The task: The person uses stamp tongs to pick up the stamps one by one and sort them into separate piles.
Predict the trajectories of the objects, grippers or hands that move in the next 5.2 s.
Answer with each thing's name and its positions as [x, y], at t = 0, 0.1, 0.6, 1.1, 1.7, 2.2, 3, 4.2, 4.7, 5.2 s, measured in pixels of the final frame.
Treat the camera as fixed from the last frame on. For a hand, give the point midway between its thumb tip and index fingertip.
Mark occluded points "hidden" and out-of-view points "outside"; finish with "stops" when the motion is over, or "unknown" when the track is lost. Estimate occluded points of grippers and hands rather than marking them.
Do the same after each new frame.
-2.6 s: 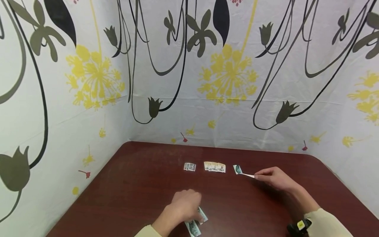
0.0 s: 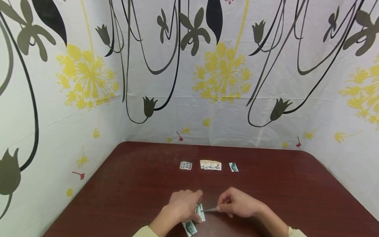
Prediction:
metal stamp tongs: [213, 209] [213, 209] [213, 210] [215, 206] [217, 203] [220, 201] [226, 195] [239, 186] [243, 181] [247, 177]
green and white postage stamp: [200, 213] [200, 213] [200, 212] [202, 208] [204, 205] [207, 201] [213, 194] [226, 184] [230, 179] [234, 175]
left hand: [203, 213] [203, 213] [203, 212] [198, 212] [193, 226] [194, 228] [195, 227] stops
right hand: [221, 211] [221, 211] [221, 212] [223, 209] [224, 205] [227, 203] [234, 197] [247, 188] [251, 183] [254, 180]

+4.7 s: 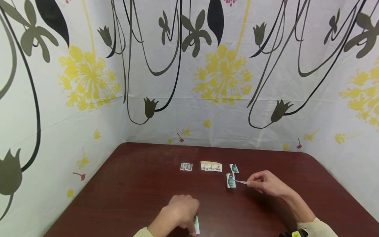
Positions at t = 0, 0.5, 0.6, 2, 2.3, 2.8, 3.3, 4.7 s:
metal stamp tongs: [244, 182] [247, 178] [248, 178] [253, 174] [253, 170] [250, 168] [251, 169] [252, 173]
green and white postage stamp: [231, 180] [234, 176] [236, 176] [241, 173] [242, 170] [238, 172] stops
right hand: [252, 185] [255, 181] [256, 181] [260, 175] [260, 172] [257, 170] [258, 171] [261, 175]

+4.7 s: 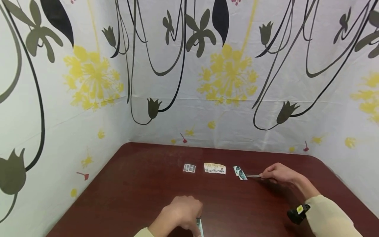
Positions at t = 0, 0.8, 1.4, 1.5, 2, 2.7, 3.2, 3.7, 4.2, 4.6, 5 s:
left hand: [200, 228] [241, 184] [241, 186] [242, 186] [243, 185] [245, 186] [244, 187] [245, 186] [245, 186] [245, 187] [242, 189]

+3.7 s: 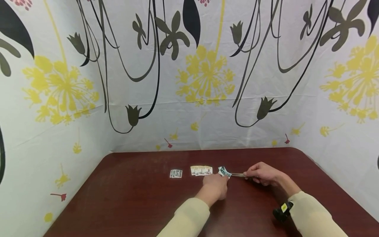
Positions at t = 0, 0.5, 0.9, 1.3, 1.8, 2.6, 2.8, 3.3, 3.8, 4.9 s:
metal stamp tongs: [241, 174] [239, 173] [238, 173] [239, 171] [241, 172] [238, 176] [237, 177] [239, 181] [228, 191] [211, 216]
left hand: [231, 185] [231, 185] [230, 186] [227, 189] [215, 192] [201, 194] [199, 194] [194, 209] [189, 231] [188, 236]
right hand: [249, 177] [248, 175] [247, 175] [249, 174] [249, 175] [246, 181] [245, 182] [246, 186] [236, 194] [222, 219]

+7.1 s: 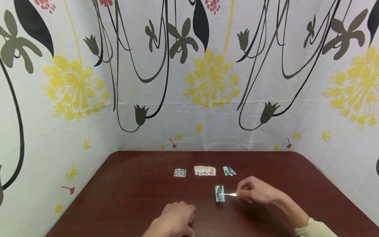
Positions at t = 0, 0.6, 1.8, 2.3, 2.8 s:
metal stamp tongs: [233, 194] [244, 183] [243, 169] [244, 170] [252, 180]
green and white postage stamp: [220, 194] [231, 182] [233, 169] stops
right hand: [242, 197] [253, 184] [252, 170] [255, 172] [253, 179]

